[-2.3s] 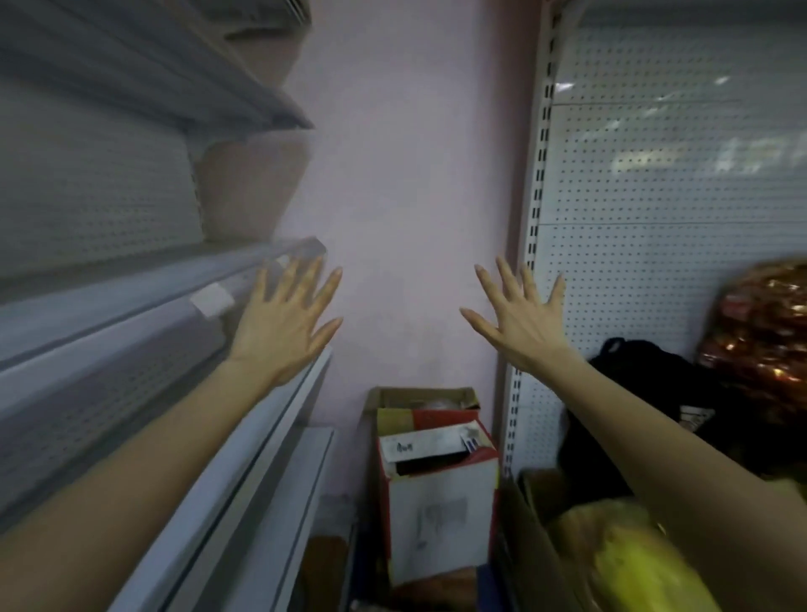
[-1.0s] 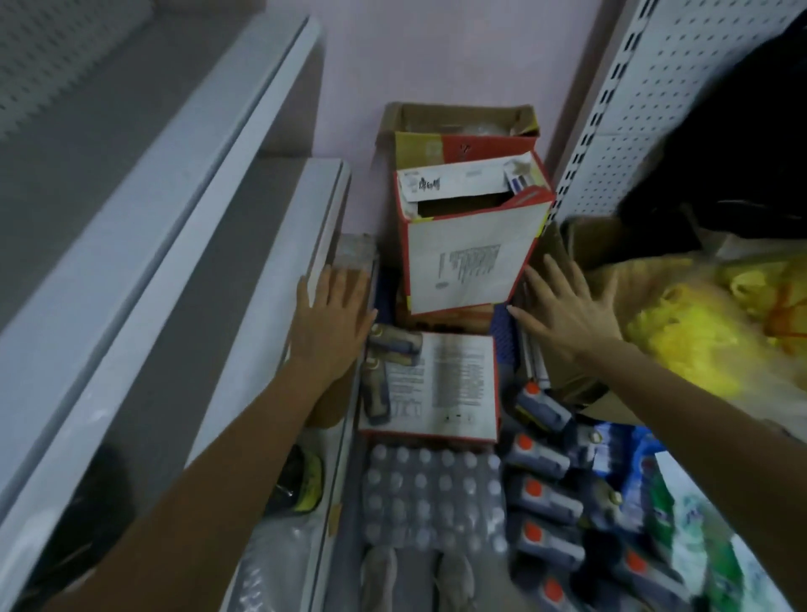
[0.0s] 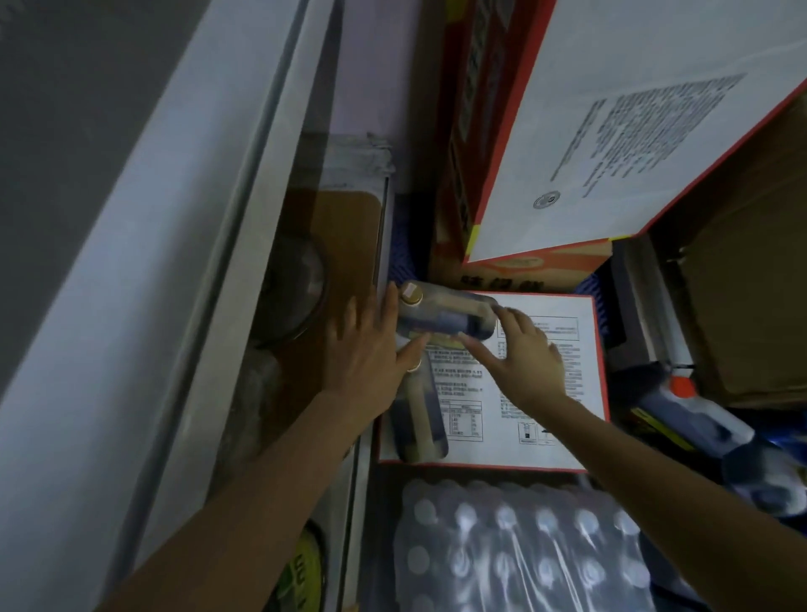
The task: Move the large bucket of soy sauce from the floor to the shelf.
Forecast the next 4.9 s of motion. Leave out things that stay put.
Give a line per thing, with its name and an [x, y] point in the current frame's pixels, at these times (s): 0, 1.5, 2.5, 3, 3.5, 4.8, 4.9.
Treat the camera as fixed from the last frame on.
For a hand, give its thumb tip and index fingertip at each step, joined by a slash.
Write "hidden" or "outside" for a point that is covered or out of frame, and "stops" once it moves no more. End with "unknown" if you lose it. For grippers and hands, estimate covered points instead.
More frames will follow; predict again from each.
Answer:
square soy sauce jug with gold cap: [448, 312] [554, 423] [708, 444] hidden hidden hidden hidden
left hand: [426, 333]/[393, 275] [535, 443]/[513, 368] [663, 477]/[612, 385] unknown
right hand: [462, 336]/[494, 300] [571, 432]/[590, 434] outside unknown

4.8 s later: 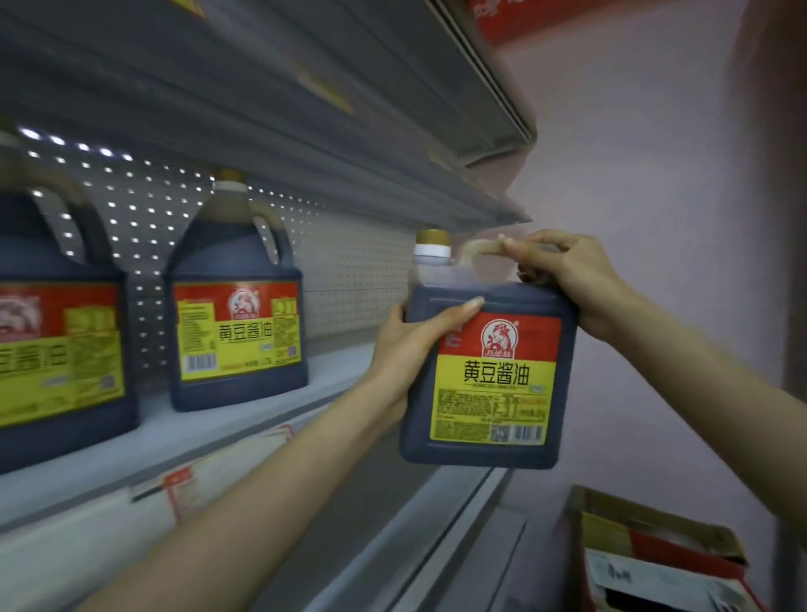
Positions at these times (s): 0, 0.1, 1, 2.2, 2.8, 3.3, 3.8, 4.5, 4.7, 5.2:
square soy sauce jug with gold cap: [489, 368] [471, 354] [405, 273] [369, 298] [394, 302] [394, 302] [394, 302] hidden hidden hidden
left hand: [482, 312]/[451, 305] [459, 298]/[427, 292] [392, 238]/[341, 229] [342, 264]/[321, 275] [437, 298]/[409, 255] [479, 317]/[458, 281] [560, 404]/[548, 357] [614, 576]/[588, 513] [549, 596]/[531, 541] outside
right hand: [499, 242]/[504, 255] [474, 230]/[481, 244] [399, 186]/[404, 187] [372, 231]/[374, 228] [492, 314]/[487, 280] [650, 329]/[665, 287] [798, 460]/outside outside outside outside

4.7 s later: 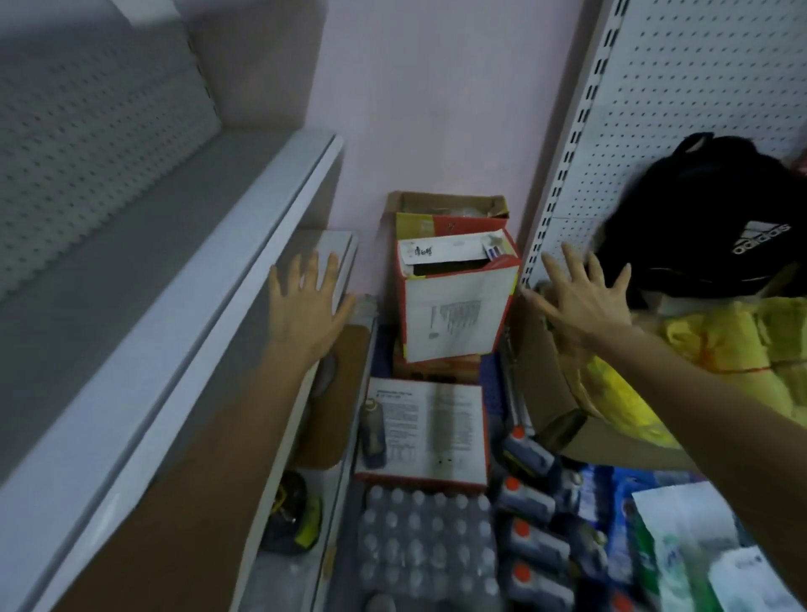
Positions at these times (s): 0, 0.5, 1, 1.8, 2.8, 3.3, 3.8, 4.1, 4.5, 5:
square soy sauce jug with gold cap: [372, 433] [372, 433] [372, 433] [372, 424] [412, 441] [410, 404] [421, 348] [422, 279] [394, 161] outside
left hand: [352, 290]/[332, 248] [354, 352]/[343, 324] [360, 417]/[347, 407] [350, 458]/[340, 471] [384, 461]/[367, 429] [396, 423]/[380, 399] [407, 355]/[398, 324] [414, 277]/[391, 253] [381, 125]/[352, 103] outside
right hand: [522, 291]/[544, 250] [439, 355]/[459, 330] [401, 430]/[418, 419] [358, 441]/[377, 422] [415, 432]/[420, 428] [403, 383]/[413, 374] [426, 301]/[437, 300] [434, 204]/[447, 205] outside/[428, 21] outside

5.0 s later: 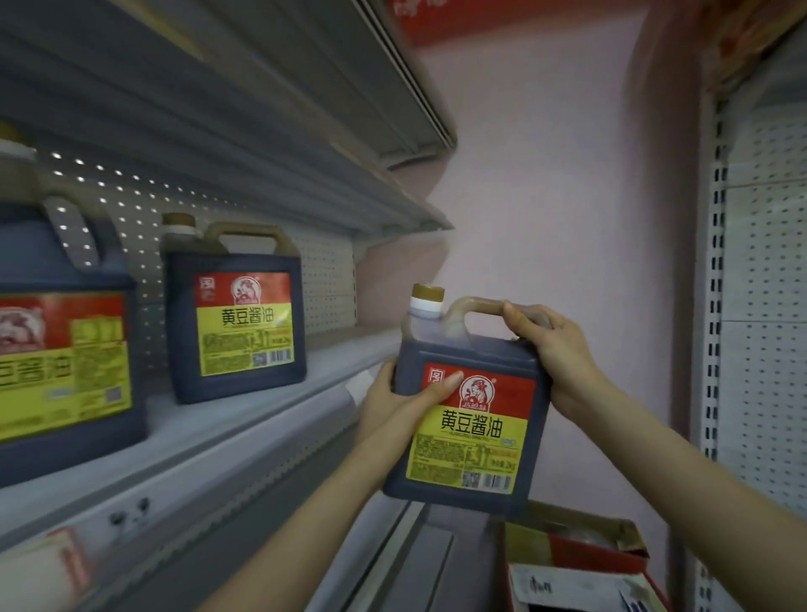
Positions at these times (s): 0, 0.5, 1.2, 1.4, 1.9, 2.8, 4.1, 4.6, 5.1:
square soy sauce jug with gold cap: [469, 414] [407, 381] [334, 451] [177, 473] outside outside hidden hidden hidden
left hand: [470, 386]/[433, 366] [402, 351]/[365, 328] [292, 385]/[180, 341] [153, 358]/outside outside outside [198, 375]/[162, 285] [384, 400]/[357, 353] [472, 473]/[448, 424]
right hand: [500, 303]/[501, 310] [440, 256]/[439, 270] [336, 225]/[320, 240] [220, 157]/[212, 184] outside outside [322, 352]/[312, 287] [538, 374]/[542, 326] [740, 509]/[761, 445]

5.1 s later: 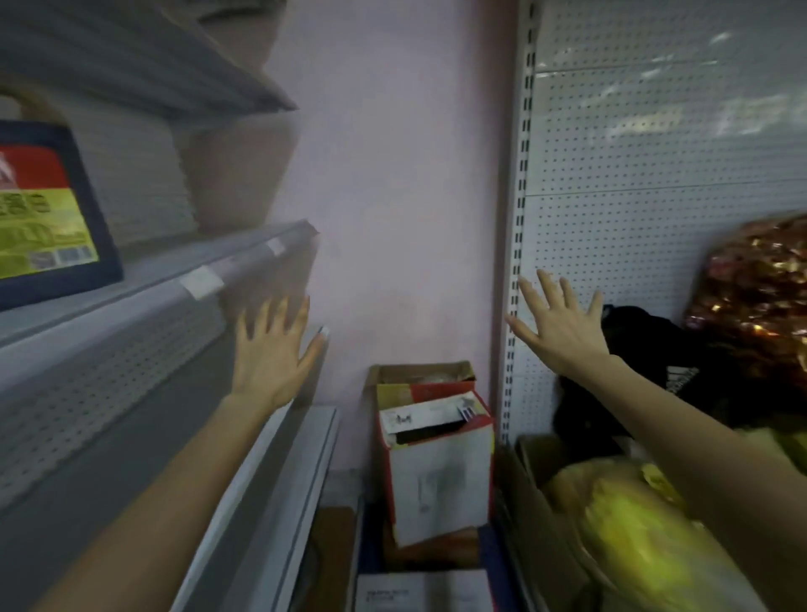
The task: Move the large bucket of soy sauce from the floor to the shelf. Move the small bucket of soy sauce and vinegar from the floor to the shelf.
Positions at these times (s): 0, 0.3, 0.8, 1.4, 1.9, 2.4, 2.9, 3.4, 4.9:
left hand: [321, 333]/[300, 300] [410, 390]/[394, 361] [531, 498]/[515, 454] outside outside outside outside outside outside/[663, 551]
right hand: [507, 316]/[523, 273] [607, 396]/[625, 349] [796, 586]/outside outside outside outside outside outside [767, 581]/[778, 580]

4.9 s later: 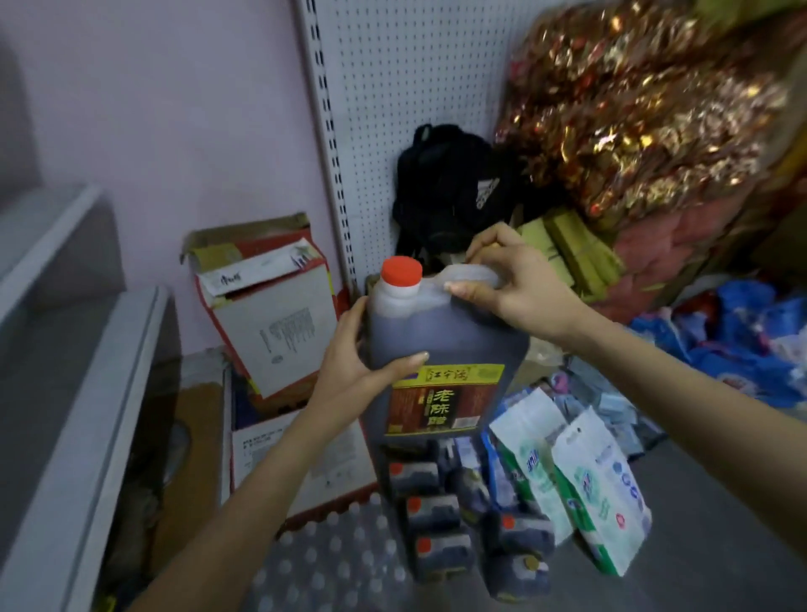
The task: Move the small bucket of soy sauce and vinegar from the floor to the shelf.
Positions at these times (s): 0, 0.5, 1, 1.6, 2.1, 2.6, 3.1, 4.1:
vinegar jug with red cap: [441, 356] [378, 154] outside hidden hidden hidden hidden hidden
left hand: [425, 359]/[386, 293] [277, 27]/[288, 48] unknown
right hand: [448, 285]/[467, 288] outside unknown

